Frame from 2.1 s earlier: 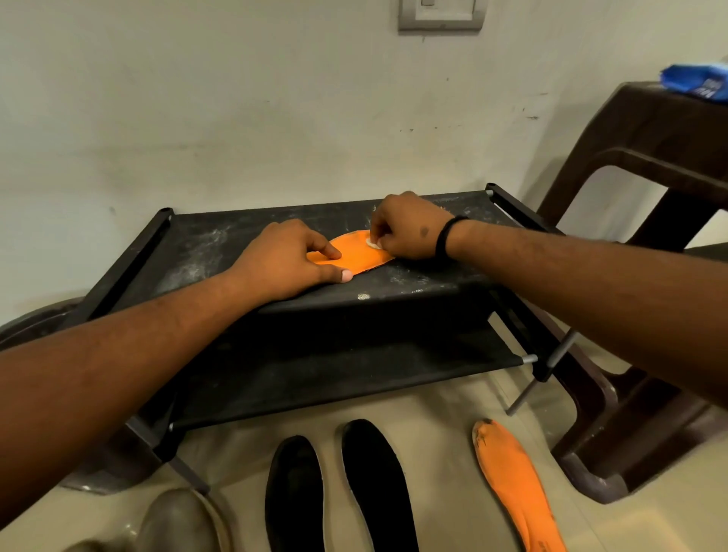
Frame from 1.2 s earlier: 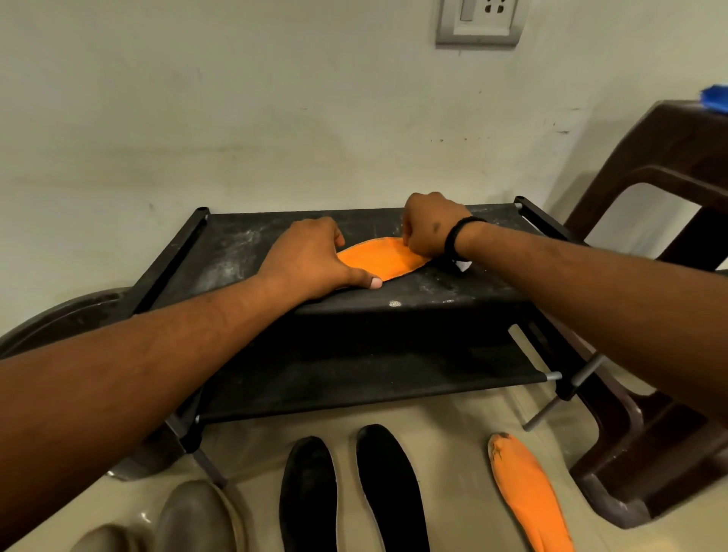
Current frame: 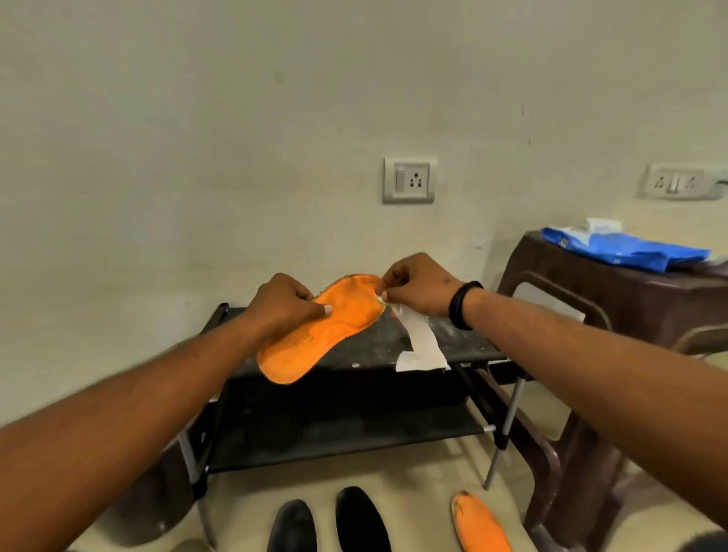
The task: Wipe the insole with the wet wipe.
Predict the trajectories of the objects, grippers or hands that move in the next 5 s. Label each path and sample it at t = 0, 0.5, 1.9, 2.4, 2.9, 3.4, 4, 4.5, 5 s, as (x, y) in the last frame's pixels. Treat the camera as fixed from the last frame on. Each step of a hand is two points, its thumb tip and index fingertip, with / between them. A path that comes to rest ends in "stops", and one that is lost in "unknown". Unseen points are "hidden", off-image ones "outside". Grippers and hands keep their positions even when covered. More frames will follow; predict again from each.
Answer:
orange insole: (322, 327) (376, 408) outside outside outside (410, 494) stops
orange insole: (480, 527) (480, 527) (480, 527) (480, 527) (489, 549) outside (501, 509) (411, 363) (347, 336)
white wet wipe: (419, 340) (478, 450) outside outside outside outside (528, 529) (528, 357) (439, 348)
left hand: (332, 306)/(311, 319) (379, 378)/(354, 397) outside outside outside outside (515, 503)/(496, 480) (424, 348)/(407, 349) (369, 323)/(363, 312)
right hand: (387, 297)/(382, 296) (443, 395)/(437, 391) outside outside outside outside (491, 473)/(486, 463) (486, 286)/(461, 292) (399, 309)/(394, 304)

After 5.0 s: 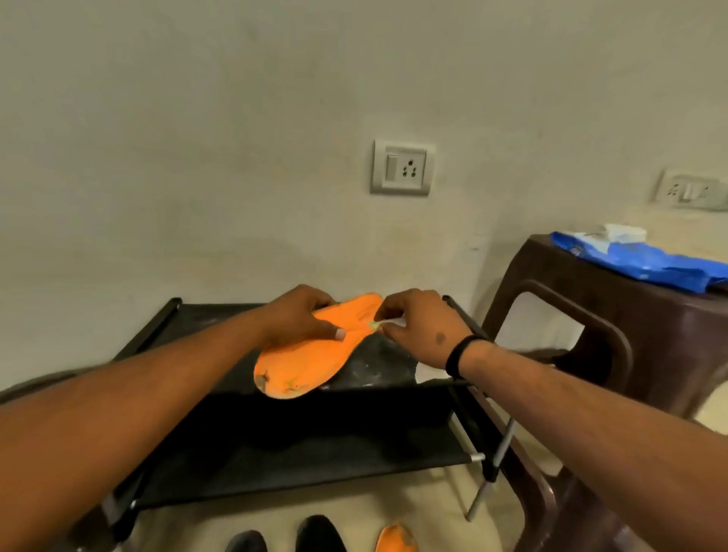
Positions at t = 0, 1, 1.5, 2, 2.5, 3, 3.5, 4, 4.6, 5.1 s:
orange insole: (320, 346) (353, 348) (349, 348) (351, 348) (349, 350) (347, 351) (339, 363) (345, 355) stops
white wet wipe: (427, 371) (432, 352) (430, 360) (431, 362) (428, 363) (430, 366) (419, 361) (408, 357) (363, 330) (407, 350)
left hand: (344, 335)/(339, 320) (364, 357)/(355, 337) (361, 358)/(353, 338) (361, 360)/(354, 340) (361, 360)/(353, 342) (360, 360)/(351, 344) (360, 361)/(350, 350) stops
right hand: (381, 320)/(375, 314) (395, 326)/(396, 327) (391, 337)/(390, 336) (391, 339)/(394, 342) (379, 333)/(383, 338) (373, 336)/(374, 340) (361, 340)/(359, 343) (353, 328)/(350, 332) (368, 326)/(365, 328) (369, 339)/(364, 341)

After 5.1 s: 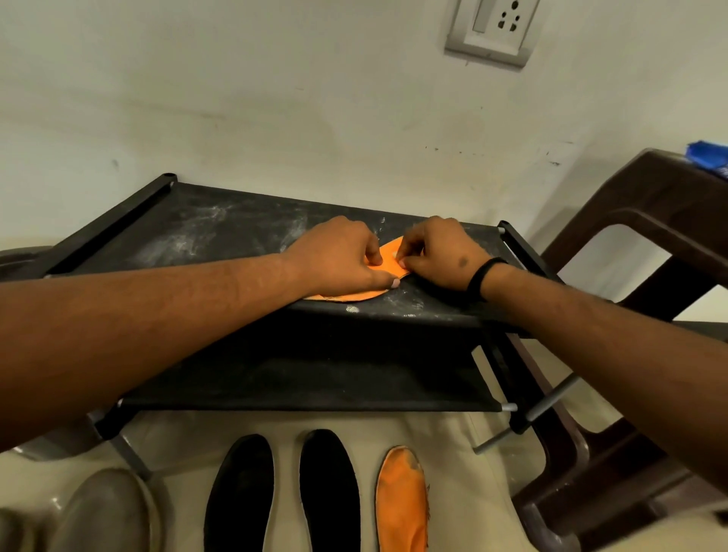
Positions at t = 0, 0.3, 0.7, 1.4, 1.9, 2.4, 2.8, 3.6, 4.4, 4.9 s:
white wet wipe: (455, 276) (492, 298) hidden hidden hidden hidden hidden (410, 269) hidden hidden
left hand: (400, 279)/(380, 264) (399, 279)/(380, 263) (398, 278)/(380, 263) (399, 279)/(380, 263) (400, 279)/(381, 263) (405, 277)/(359, 262) (405, 279)/(363, 264) (397, 293)/(373, 265) (399, 295)/(372, 265) (392, 292)/(370, 266)
right hand: (411, 256)/(404, 258) (424, 249)/(419, 255) (429, 252)/(423, 258) (420, 253)/(415, 259) (419, 247)/(416, 254) (395, 247)/(390, 253) (388, 245)/(379, 252) (419, 264)/(410, 269) (389, 270)/(390, 271) (404, 259)/(411, 254)

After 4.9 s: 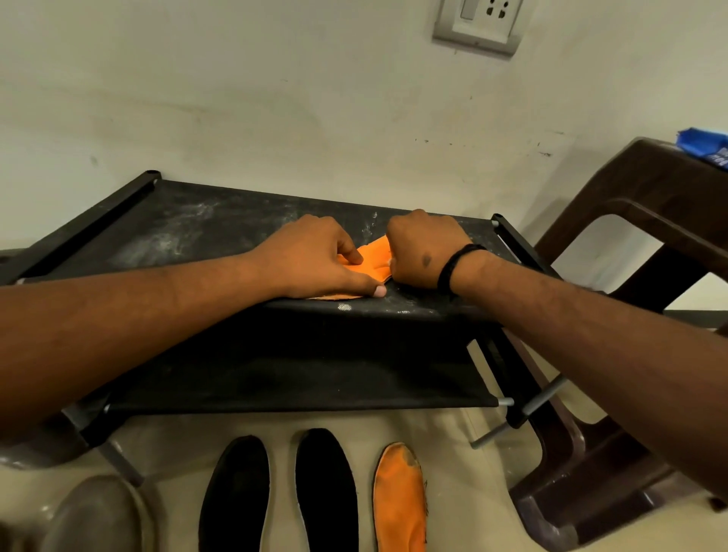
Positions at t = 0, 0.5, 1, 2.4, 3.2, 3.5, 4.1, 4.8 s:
orange insole: (364, 263) (359, 265) (352, 267) (347, 269) stops
white wet wipe: hidden hidden (379, 254) (358, 245) (337, 260) (373, 256) (367, 262) (356, 252)
left hand: (384, 288)/(362, 262) (391, 291)/(363, 267) (357, 289)/(345, 267) (364, 290)/(340, 269) (363, 287)/(337, 274) stops
right hand: (396, 254)/(403, 248) (375, 268)/(370, 273) (384, 248)/(380, 250) (368, 238)/(365, 240) (346, 256)/(340, 261) (377, 248)/(373, 252) (370, 255)/(371, 258) (356, 247)/(351, 251)

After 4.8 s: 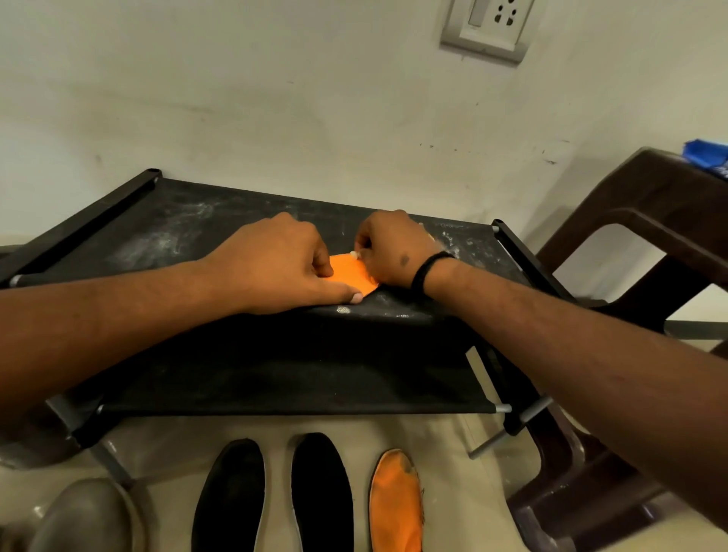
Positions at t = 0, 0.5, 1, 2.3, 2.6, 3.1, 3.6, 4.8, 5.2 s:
orange insole: (348, 274) (344, 276) (352, 270) (354, 268) (358, 271) (359, 267) (361, 268) (347, 271) (420, 158)
white wet wipe: (358, 255) (343, 270) (377, 258) (406, 251) (378, 265) (395, 237) (451, 275) (400, 246) (507, 217)
left hand: (368, 294)/(338, 279) (368, 292)/(335, 280) (366, 293)/(335, 276) (360, 294)/(348, 281) (363, 293)/(351, 284) (363, 291)/(350, 285) (363, 293)/(350, 286) (397, 248)/(376, 241) (383, 105)/(375, 115)
right hand: (358, 251)/(354, 254) (354, 262)/(351, 266) (375, 255)/(375, 257) (409, 251)/(412, 258) (384, 259)/(386, 264) (402, 235)/(394, 237) (421, 231)/(417, 229) (413, 245)/(401, 242) (498, 135)/(483, 128)

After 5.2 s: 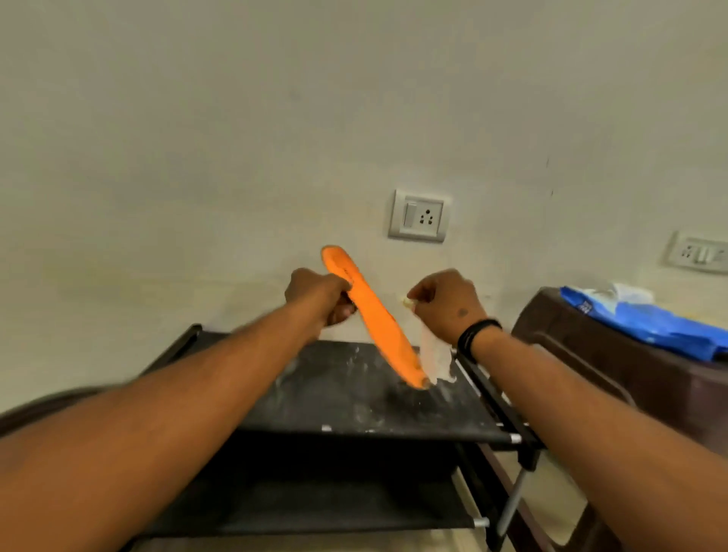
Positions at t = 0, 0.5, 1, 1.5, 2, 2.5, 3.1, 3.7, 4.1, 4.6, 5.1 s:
orange insole: (374, 315) (362, 402) (361, 392) (336, 385) (331, 387) (328, 386) (328, 387) (326, 391) (337, 387) stops
white wet wipe: (433, 352) (435, 418) (463, 424) (407, 420) (414, 418) (394, 416) (344, 398) (403, 416) (443, 424) (433, 421) (422, 415)
left hand: (347, 287)/(343, 293) (338, 384)/(324, 378) (338, 404)/(324, 390) (332, 407)/(332, 396) (334, 409)/(322, 397) (332, 411)/(313, 411) (333, 412)/(312, 411) (331, 412)/(312, 411) (333, 409)/(327, 396) (332, 408)/(334, 396) (333, 407)/(335, 398)
right hand: (419, 301)/(410, 297) (425, 382)/(410, 380) (415, 414)/(415, 416) (352, 397)/(356, 400) (353, 397)/(359, 405) (351, 385)/(356, 396) (347, 391)/(347, 398) (348, 383)/(348, 394) (388, 384)/(395, 391) (399, 375)/(400, 382) (390, 377)/(395, 384)

